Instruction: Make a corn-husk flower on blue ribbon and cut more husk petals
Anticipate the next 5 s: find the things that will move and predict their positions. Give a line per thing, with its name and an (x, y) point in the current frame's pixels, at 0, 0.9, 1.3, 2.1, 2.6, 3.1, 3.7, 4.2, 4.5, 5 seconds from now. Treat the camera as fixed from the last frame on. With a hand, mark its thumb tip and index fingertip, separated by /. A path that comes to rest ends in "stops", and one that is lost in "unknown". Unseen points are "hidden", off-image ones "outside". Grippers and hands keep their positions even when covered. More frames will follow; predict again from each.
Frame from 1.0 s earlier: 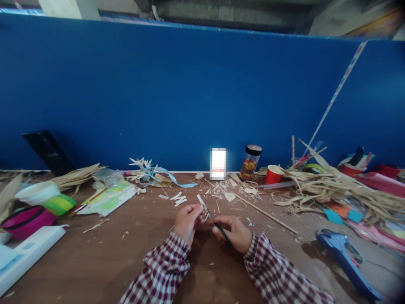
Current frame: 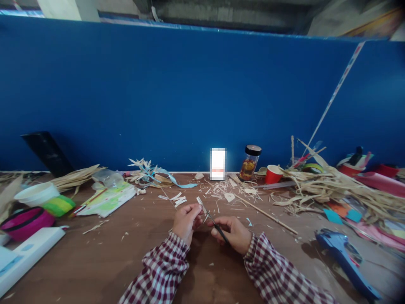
black-handled scissors: (216, 225) (216, 224) (216, 225) (216, 224) (216, 224) (221, 215) stops
small corn-husk strip: (201, 203) (201, 204) (200, 203) (202, 205) (202, 206) (201, 205) (158, 206) (156, 211) (156, 205) (155, 205)
left hand: (203, 205)/(202, 207) (205, 206)/(204, 208) (203, 204)/(202, 206) (206, 206)/(204, 209) (205, 206)/(204, 208) (205, 207)/(203, 207) (156, 210)/(157, 209) (152, 213)/(156, 211) (152, 210)/(158, 208) (180, 201)/(181, 202)
right hand: (211, 232)/(207, 227) (211, 231)/(208, 227) (211, 233)/(207, 227) (211, 232)/(208, 227) (211, 231)/(208, 227) (217, 219)/(212, 215) stops

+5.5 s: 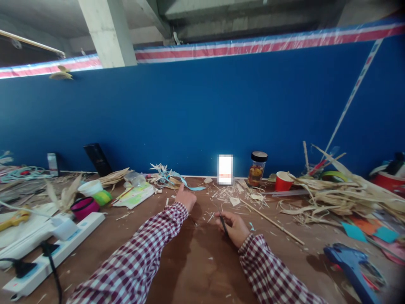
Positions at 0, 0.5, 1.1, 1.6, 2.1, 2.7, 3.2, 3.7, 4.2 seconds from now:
small corn-husk strip: hidden hidden (194, 194) (193, 187) (192, 182) (212, 211) (212, 214) (218, 215) (217, 214)
left hand: (194, 199)/(194, 206) (197, 199)/(201, 200) (198, 194)/(199, 193) (195, 183)/(196, 184) (195, 182)/(193, 184) (214, 211)/(212, 208) (213, 214)/(211, 213) (217, 217)/(219, 219) (217, 219)/(215, 220)
right hand: (215, 222)/(214, 216) (215, 222)/(214, 216) (215, 223)/(214, 217) (215, 224)/(214, 217) (215, 224)/(214, 217) (217, 218)/(215, 214) (216, 224)/(217, 210) stops

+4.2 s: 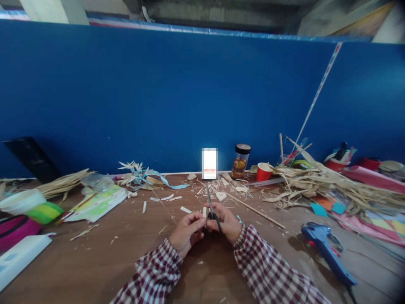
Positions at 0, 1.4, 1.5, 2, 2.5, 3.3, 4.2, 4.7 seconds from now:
black-handled scissors: (212, 212) (217, 208) (216, 208) (216, 209) (235, 195) (218, 208) stops
small corn-husk strip: (205, 214) (208, 219) (208, 218) (208, 219) (221, 205) (209, 218) stops
left hand: (206, 219)/(203, 220) (210, 223)/(207, 225) (210, 223)/(207, 227) (210, 222)/(208, 227) (211, 224)/(209, 228) (208, 222)/(211, 224) (210, 224)/(209, 229) (209, 226)/(207, 229)
right hand: (208, 223)/(207, 206) (208, 217)/(210, 203) (208, 217)/(211, 203) (207, 219)/(209, 202) (222, 200)/(226, 190) (208, 215)/(211, 199) stops

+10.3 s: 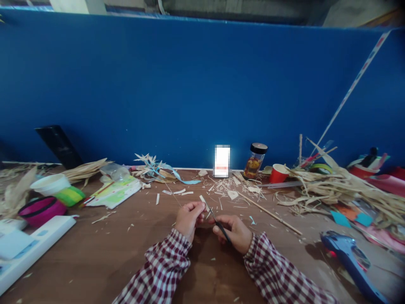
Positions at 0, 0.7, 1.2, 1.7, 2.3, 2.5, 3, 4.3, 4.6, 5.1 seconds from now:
black-handled scissors: (217, 223) (217, 223) (217, 223) (217, 223) (219, 219) (225, 212) (229, 209) (219, 218) stops
small corn-husk strip: (203, 201) (202, 201) (204, 203) (204, 203) (206, 205) (209, 206) (218, 219) (203, 199) stops
left hand: (208, 203)/(206, 206) (205, 201)/(204, 204) (208, 203)/(207, 208) (208, 204)/(206, 208) (209, 204)/(206, 207) (212, 208)/(208, 209) (219, 219)/(215, 221) (208, 204)/(205, 204) stops
right hand: (213, 229)/(209, 224) (213, 230)/(209, 225) (213, 229)/(208, 225) (213, 229)/(208, 224) (213, 226)/(211, 219) (218, 223)/(217, 209) (220, 219)/(220, 203) (215, 225)/(210, 217) (215, 228)/(208, 221) (215, 228)/(208, 221)

